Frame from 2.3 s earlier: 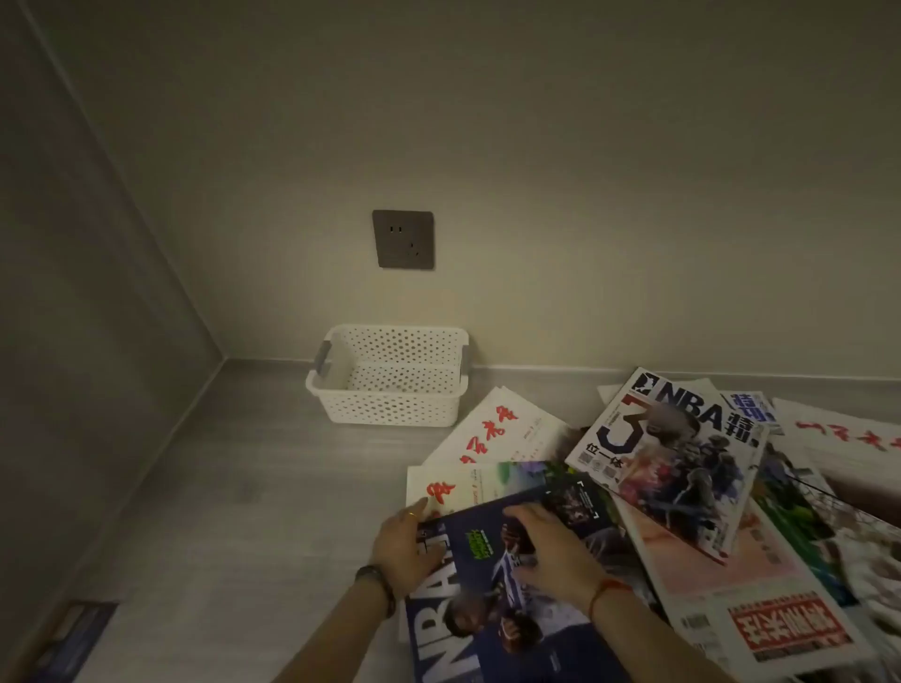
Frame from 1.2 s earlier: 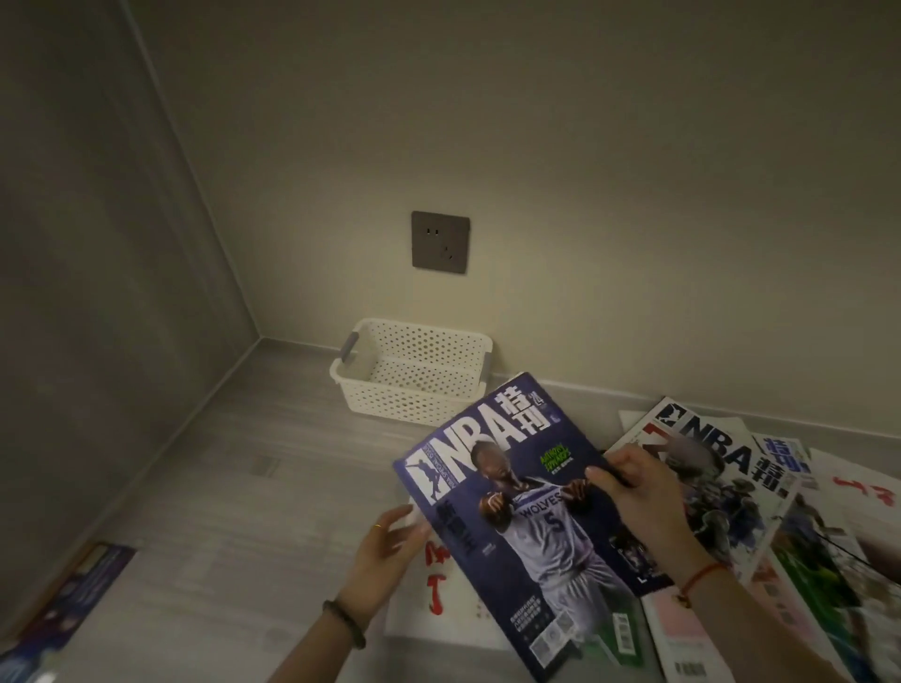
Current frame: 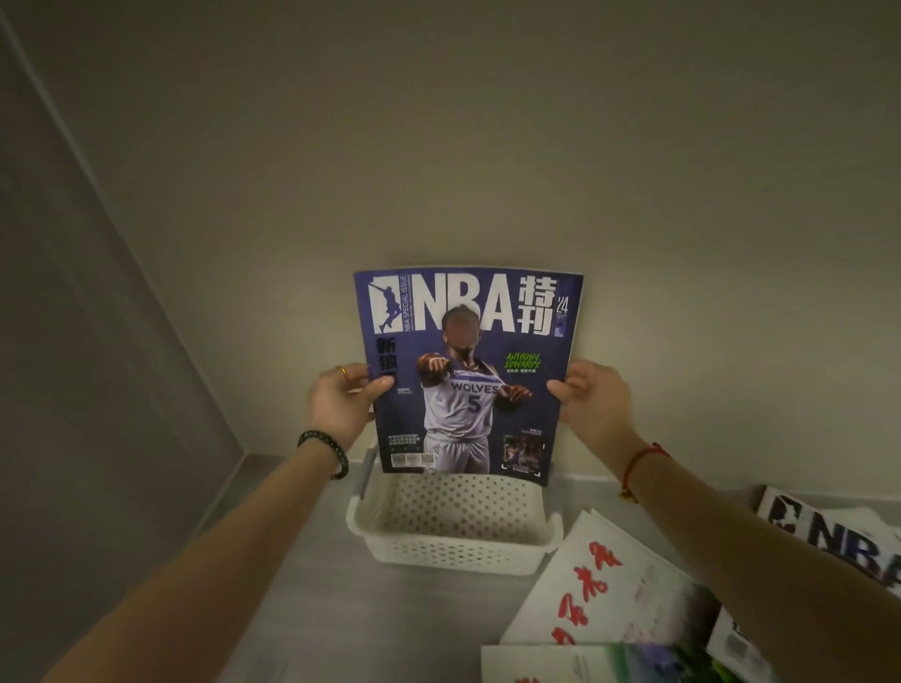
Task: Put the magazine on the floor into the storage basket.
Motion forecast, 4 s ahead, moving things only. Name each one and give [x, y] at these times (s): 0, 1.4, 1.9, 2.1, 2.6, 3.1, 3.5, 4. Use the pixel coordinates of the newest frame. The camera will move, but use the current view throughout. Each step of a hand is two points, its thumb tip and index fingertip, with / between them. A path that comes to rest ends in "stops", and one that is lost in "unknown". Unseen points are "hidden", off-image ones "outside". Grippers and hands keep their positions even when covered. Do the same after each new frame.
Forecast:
blue NBA magazine with Wolves player: [465, 373] [472, 423] stops
white magazine with green landscape cover: outside outside outside outside outside [518, 529] [466, 371] [463, 415]
left hand: [389, 379]/[385, 373] [504, 651]/[472, 620] outside outside outside [426, 588]/[441, 528] [380, 387]/[384, 381] [388, 420]/[373, 407]
right hand: [551, 382]/[559, 396] outside/[777, 681] outside outside outside [619, 547]/[606, 526] [555, 397]/[554, 405] [532, 429]/[542, 421]

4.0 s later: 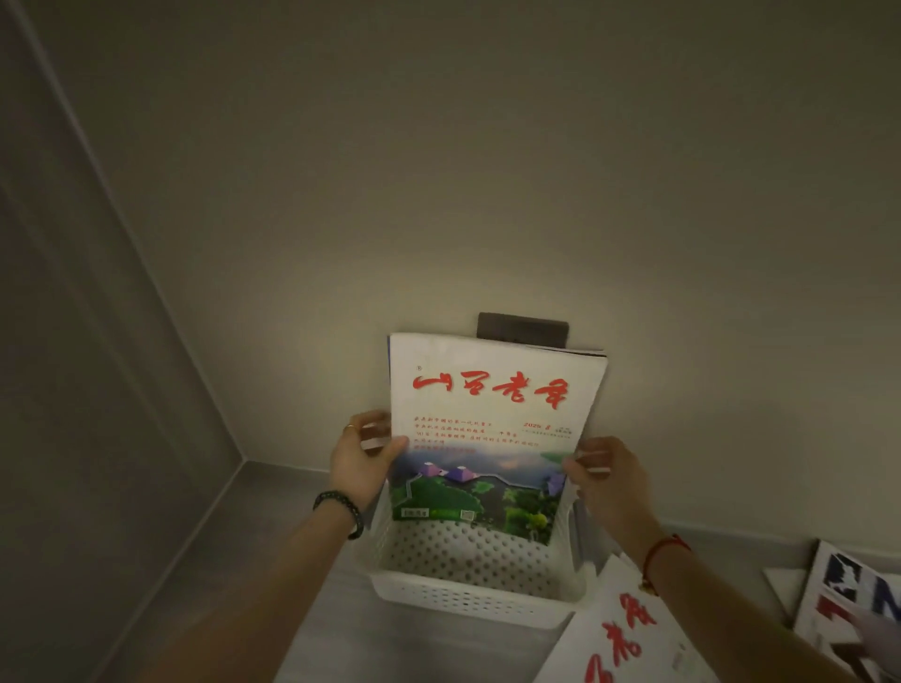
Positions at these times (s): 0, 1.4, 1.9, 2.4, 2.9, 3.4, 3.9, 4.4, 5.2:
white NBA magazine with large 3: [852, 620] outside outside [881, 666] [569, 383] [490, 416] [499, 438] [495, 431] [490, 445]
left hand: [404, 439]/[388, 424] outside/[732, 663] outside outside [488, 440]/[485, 409] [411, 434]/[410, 422] [414, 435]/[412, 416] [417, 427]/[420, 408] [507, 614]/[510, 603]
right hand: [565, 461]/[576, 452] outside outside outside [710, 477]/[720, 454] [566, 456]/[572, 462] [552, 451]/[562, 439] [547, 439]/[568, 419] [805, 661]/[801, 618]

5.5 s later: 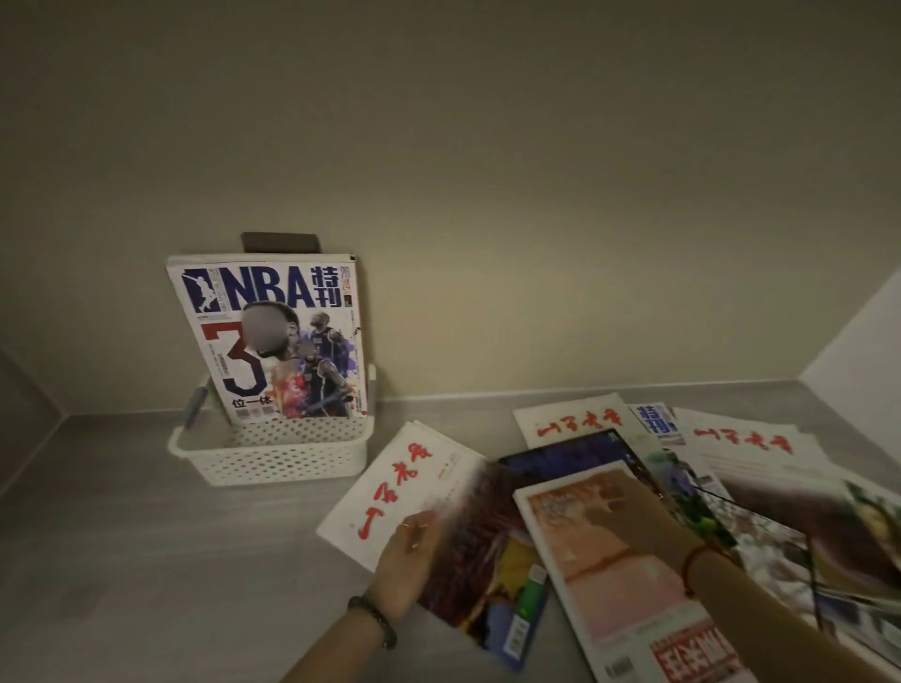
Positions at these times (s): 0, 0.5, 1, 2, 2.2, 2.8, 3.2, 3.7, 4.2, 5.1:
pink Special Focus magazine: [626, 584] [639, 589] [621, 454] [250, 281] [257, 300] [268, 347] [259, 348] stops
white magazine with autumn forest cover: [448, 535] [448, 535] [448, 535] [448, 535] [448, 535] [448, 535] [448, 535] [455, 540] [461, 535] [361, 327]
left hand: [435, 518]/[441, 521] [571, 566]/[574, 552] [581, 456]/[564, 379] [182, 298]/[197, 292] [197, 311]/[213, 309] [216, 342]/[192, 349] [232, 372]/[214, 384] [379, 523]/[388, 535] [437, 563]/[419, 554] [257, 356]/[275, 342]
right hand: [585, 515]/[591, 483] [681, 595]/[685, 582] [638, 414]/[620, 409] [318, 313]/[325, 298] [326, 316]/[328, 313] [340, 363]/[343, 360] [404, 380]/[402, 372] [533, 502]/[540, 476] [539, 547]/[535, 494] [437, 336]/[435, 315]

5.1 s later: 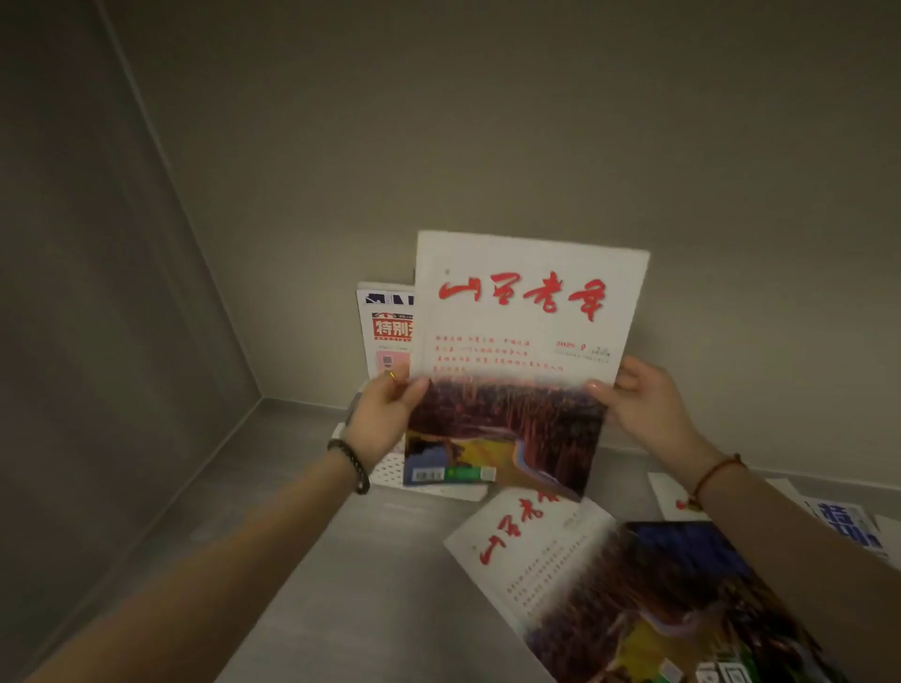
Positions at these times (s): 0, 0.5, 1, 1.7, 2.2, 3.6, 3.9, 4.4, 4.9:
white magazine with autumn forest cover: [517, 366] [431, 342] [429, 363] [428, 364] [427, 368] [427, 368] [427, 368] [427, 368] hidden
white magazine with autumn forest cover: [584, 591] [584, 591] [584, 591] [584, 591] [545, 553] [598, 472] [439, 302] [411, 338] [415, 358]
left hand: [426, 380]/[441, 369] [368, 346]/[366, 348] [369, 374]/[362, 369] [385, 360]/[376, 353] [438, 509]/[443, 532] [497, 478]/[507, 455] [377, 323]/[387, 323] [366, 353]/[368, 356] [374, 368]/[360, 359]
right hand: [589, 385]/[587, 363] [487, 355]/[484, 363] [487, 379]/[489, 386] [487, 382]/[506, 367] [629, 528]/[639, 503] [652, 473]/[638, 453] [531, 345]/[532, 333] [489, 379]/[487, 381] [481, 390]/[494, 378]

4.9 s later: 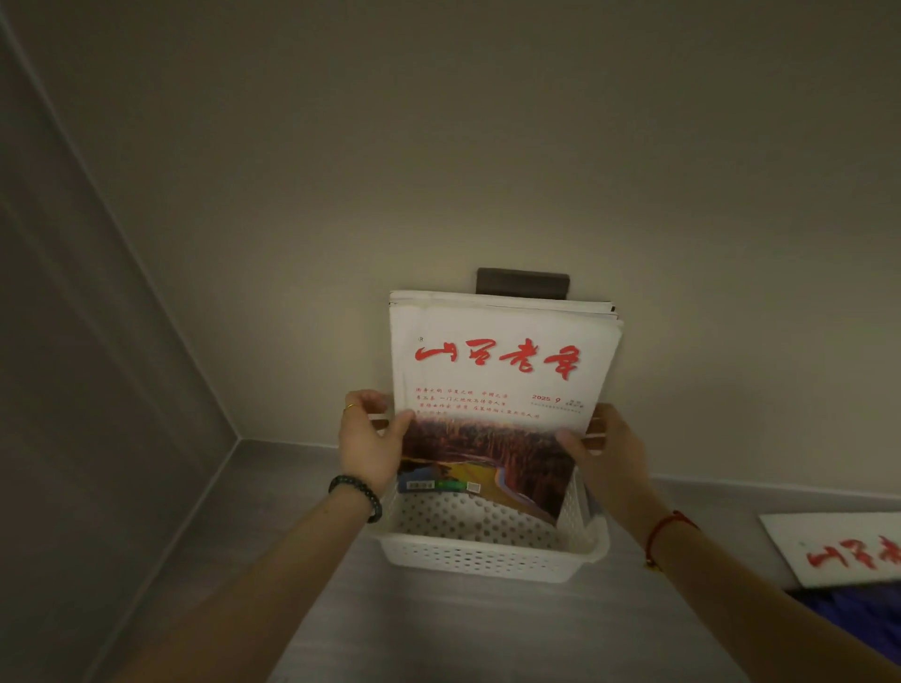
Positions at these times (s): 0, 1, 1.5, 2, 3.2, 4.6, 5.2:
dark NBA magazine with green court: [859, 620] [859, 620] [859, 620] outside [773, 464] [500, 415] [499, 415]
left hand: [408, 409]/[385, 395] [425, 384]/[407, 384] [581, 493]/[568, 476] outside [645, 478]/[634, 420] [420, 399]/[413, 375] [468, 431]/[440, 405]
right hand: [559, 431]/[574, 413] [563, 412]/[578, 392] [874, 573]/[863, 515] outside outside/[873, 460] [570, 421]/[577, 404] [680, 513]/[695, 454]

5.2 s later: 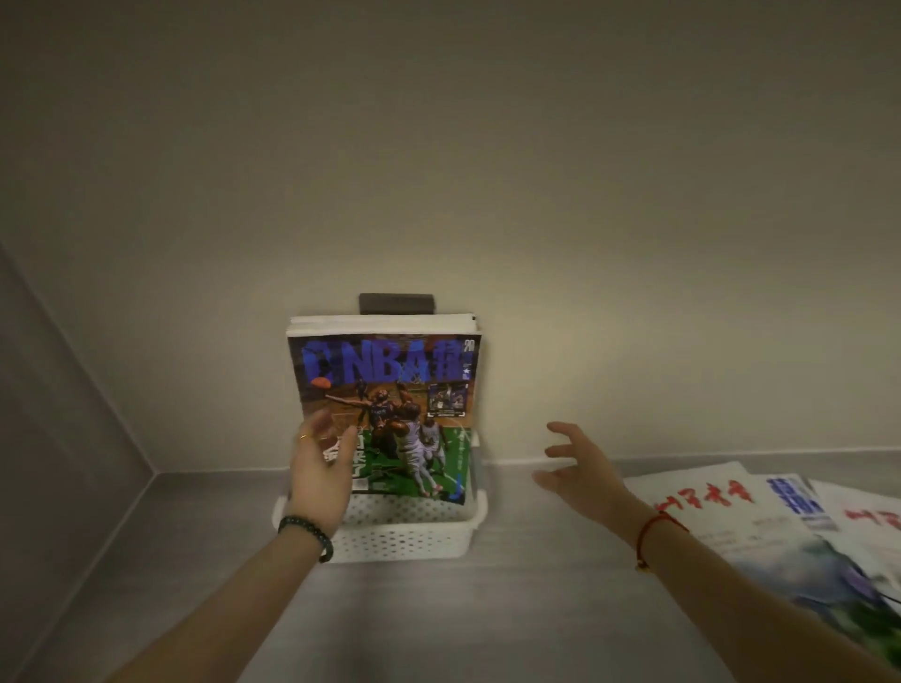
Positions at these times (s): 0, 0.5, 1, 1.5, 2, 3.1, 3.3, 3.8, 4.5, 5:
white magazine with green landscape cover: [760, 556] [770, 588] [741, 585] [732, 570] [593, 434] [409, 422] [411, 421] [403, 416] [359, 419] [359, 419]
left hand: [353, 426]/[331, 409] [640, 497]/[618, 484] [703, 548]/[717, 561] [729, 552]/[730, 528] [560, 460]/[568, 419] [309, 431]/[292, 425] [321, 415]/[312, 400] [318, 422]/[290, 418] [695, 549]/[662, 517] [884, 680]/outside
right hand: [530, 474]/[542, 428] [825, 563]/[828, 511] [855, 593]/[851, 584] [832, 567]/[848, 592] [703, 448]/[695, 441] [457, 429]/[467, 419] [442, 421]/[455, 397] [468, 445]/[485, 397] outside outside

